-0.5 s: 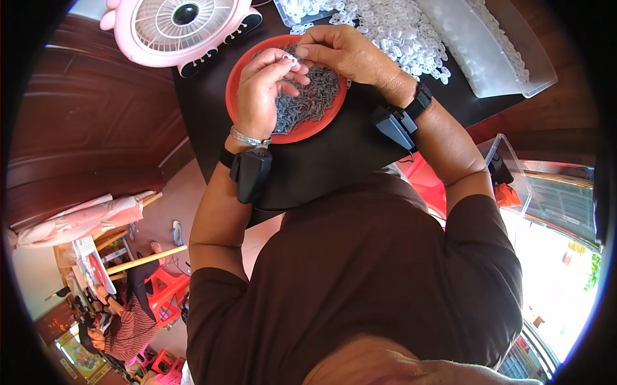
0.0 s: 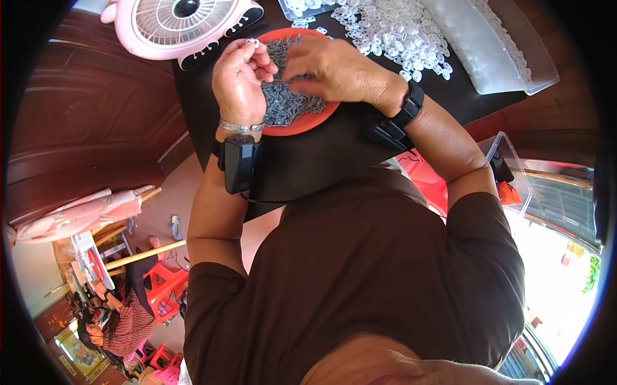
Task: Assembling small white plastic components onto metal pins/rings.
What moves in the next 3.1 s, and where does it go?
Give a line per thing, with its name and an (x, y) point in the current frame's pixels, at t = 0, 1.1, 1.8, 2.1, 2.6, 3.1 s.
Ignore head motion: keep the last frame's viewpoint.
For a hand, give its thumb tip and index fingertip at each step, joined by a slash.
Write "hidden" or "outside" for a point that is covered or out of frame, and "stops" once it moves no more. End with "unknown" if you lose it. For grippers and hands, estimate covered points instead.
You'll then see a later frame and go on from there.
small white plastic component: (255, 42) (290, 50) (292, 52) stops
left hand: (248, 45)/(260, 49) (284, 50)/(295, 58) (290, 53)/(298, 63) (291, 54)/(299, 64) (294, 56)/(297, 65) (294, 57)/(298, 69)
right hand: (299, 83)/(294, 71) (302, 41)/(292, 39) (303, 46)/(296, 46) (303, 38)/(301, 43) (294, 40)/(302, 50) (292, 45)/(299, 53)

